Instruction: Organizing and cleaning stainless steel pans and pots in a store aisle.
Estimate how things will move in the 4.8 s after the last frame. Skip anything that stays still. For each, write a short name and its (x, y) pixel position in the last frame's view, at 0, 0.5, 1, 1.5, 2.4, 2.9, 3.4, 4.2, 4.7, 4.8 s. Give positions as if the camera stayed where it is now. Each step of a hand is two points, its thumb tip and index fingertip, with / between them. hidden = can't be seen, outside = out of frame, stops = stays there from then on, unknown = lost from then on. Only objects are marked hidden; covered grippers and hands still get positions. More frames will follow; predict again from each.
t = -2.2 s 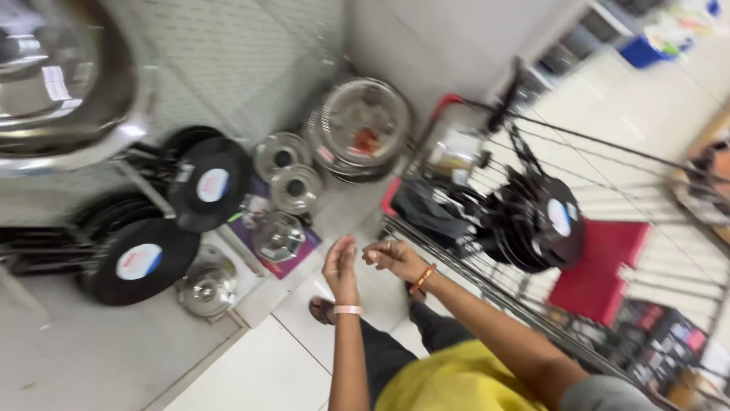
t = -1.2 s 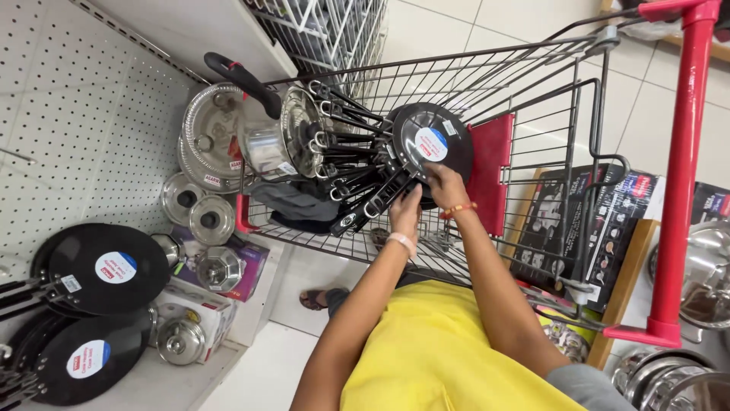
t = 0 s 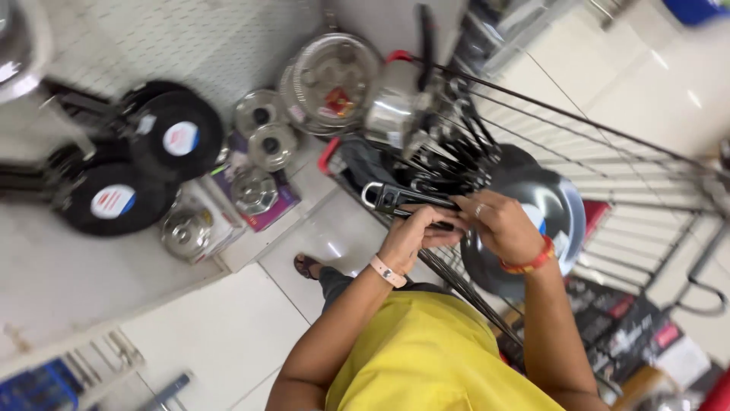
black flat pan with round sticker: (520, 232) (354, 250) (261, 221) (224, 184) (180, 115) (176, 100) (183, 104) (168, 107) stops
left hand: (433, 209)/(453, 213) (243, 217)/(269, 226) (179, 185)/(192, 195) (143, 150)/(151, 154) (104, 84)/(112, 91) (96, 61)/(103, 67) (111, 82)/(108, 76) (261, 165)/(264, 159) (409, 175)/(412, 168) (430, 175)/(431, 166)
right hand: (477, 223)/(455, 198) (268, 236)/(246, 213) (199, 185)/(201, 188) (170, 144)/(175, 147) (132, 85)/(137, 88) (129, 65)/(131, 69) (144, 80)/(141, 74) (278, 166)/(279, 161) (448, 183)/(446, 180) (467, 179)/(465, 177)

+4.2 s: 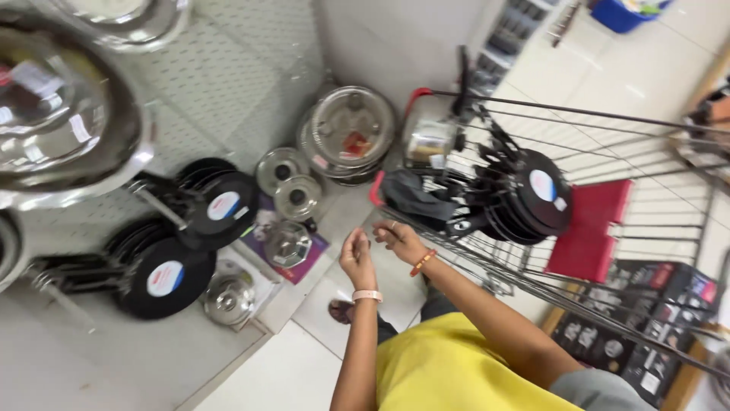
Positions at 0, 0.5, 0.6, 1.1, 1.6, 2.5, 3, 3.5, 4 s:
black flat pan with round sticker: (543, 191) (543, 191) (543, 191) (551, 167) (557, 162) (523, 213) (347, 253) (289, 235) (254, 221)
left hand: (362, 236)/(359, 230) (509, 202)/(505, 194) (524, 196)/(518, 188) (554, 150)/(537, 143) (550, 147)/(552, 149) (515, 158)/(513, 162) (302, 247)/(311, 247) (246, 228)/(254, 230) (215, 208)/(223, 213)
right hand: (380, 233)/(374, 228) (542, 198)/(535, 196) (554, 189)/(547, 188) (537, 127)/(531, 123) (539, 130)/(536, 126) (515, 133)/(503, 124) (300, 230)/(294, 227) (240, 218)/(243, 219) (210, 199)/(212, 201)

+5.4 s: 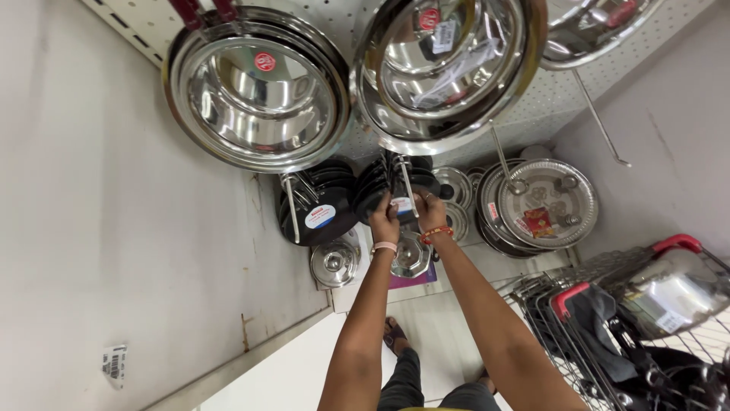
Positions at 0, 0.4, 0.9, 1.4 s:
black flat pan with round sticker: (403, 203) (390, 212) stops
left hand: (396, 205)/(391, 191) (400, 272)/(401, 256) (501, 363)/(507, 355) outside
right hand: (415, 194)/(414, 190) (417, 257)/(417, 254) (511, 377)/(512, 366) outside

